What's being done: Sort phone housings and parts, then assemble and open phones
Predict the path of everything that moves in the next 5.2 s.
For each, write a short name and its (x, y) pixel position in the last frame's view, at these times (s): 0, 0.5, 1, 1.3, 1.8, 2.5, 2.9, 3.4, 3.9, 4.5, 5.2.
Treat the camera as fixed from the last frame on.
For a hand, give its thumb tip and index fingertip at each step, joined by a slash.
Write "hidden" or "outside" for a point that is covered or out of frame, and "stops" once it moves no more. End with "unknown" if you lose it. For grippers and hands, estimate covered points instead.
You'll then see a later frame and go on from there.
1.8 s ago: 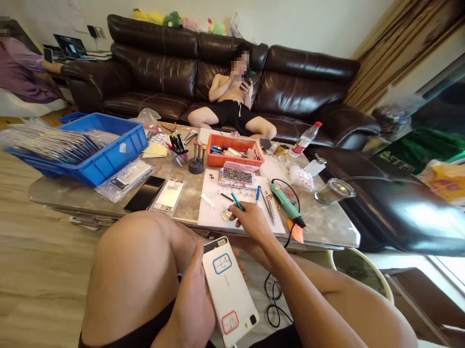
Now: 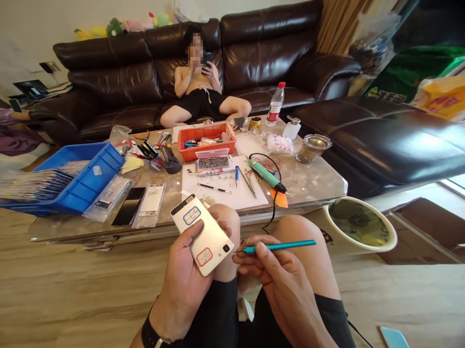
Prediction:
white-gold phone with stickers: (202, 235) (197, 227) (201, 228) (211, 245) (212, 244) (223, 248) (223, 251) (223, 248) (222, 243) (221, 254) (220, 249)
teal craft knife: (278, 246) (250, 223) (251, 210) (240, 191) (236, 185) (248, 190) stops
left hand: (203, 222)/(213, 215) (198, 217)/(201, 208) (197, 227)/(204, 215) (203, 263)/(200, 282) (222, 274)/(216, 291) (222, 240)/(225, 245) (222, 239)/(221, 244) (226, 236)/(226, 241) (224, 239)/(228, 245) (228, 237)/(226, 239) (225, 237)/(225, 238)
right hand: (256, 242)/(247, 244) (230, 225)/(232, 228) (238, 209)/(232, 218) (227, 195)/(225, 212) (225, 186)/(219, 200) (242, 184)/(230, 195) (242, 186)/(232, 196) (236, 190)/(233, 195) stops

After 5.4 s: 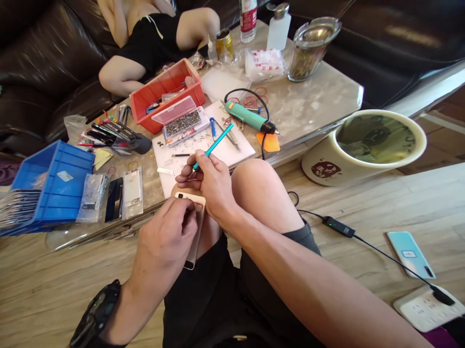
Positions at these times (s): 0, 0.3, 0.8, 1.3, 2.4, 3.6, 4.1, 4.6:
white-gold phone with stickers: (190, 230) (188, 228) (187, 226) (187, 225) (187, 229) (187, 226) (182, 232) (175, 256)
teal craft knife: (213, 147) (213, 148) (212, 148) (213, 149) (215, 151) (214, 151) (206, 156) (191, 178)
left hand: (193, 210)/(196, 212) (198, 210)/(202, 209) (191, 210)/(197, 212) (185, 214)/(189, 215) (182, 215)/(187, 209) (190, 233)/(196, 208) (197, 224)/(171, 197) (185, 238)/(168, 196)
right hand: (196, 147)/(190, 161) (195, 147)/(191, 161) (193, 147)/(189, 165) (195, 151)/(190, 168) (196, 152)/(191, 169) (196, 155)/(191, 170) (194, 154)/(188, 172) (174, 177)/(174, 184)

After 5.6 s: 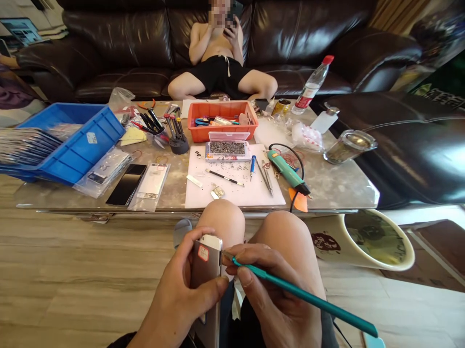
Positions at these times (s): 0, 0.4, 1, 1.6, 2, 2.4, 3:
white-gold phone with stickers: (207, 288) (214, 283) (213, 278) (220, 279) (219, 274) (218, 277) (217, 284)
teal craft knife: (294, 291) (293, 294) (267, 250) (301, 287) (284, 249) (265, 240) (287, 255)
left hand: (227, 274)/(212, 231) (228, 264)/(213, 236) (224, 267)/(213, 234) (233, 259)/(218, 234) (227, 259)/(216, 233) (225, 266)/(214, 234) (234, 261)/(217, 233)
right hand: (238, 266)/(234, 261) (242, 261)/(235, 259) (245, 248)/(239, 244) (245, 254)/(236, 250) (245, 243)/(239, 242) (248, 241)/(243, 239) (249, 249)/(243, 246)

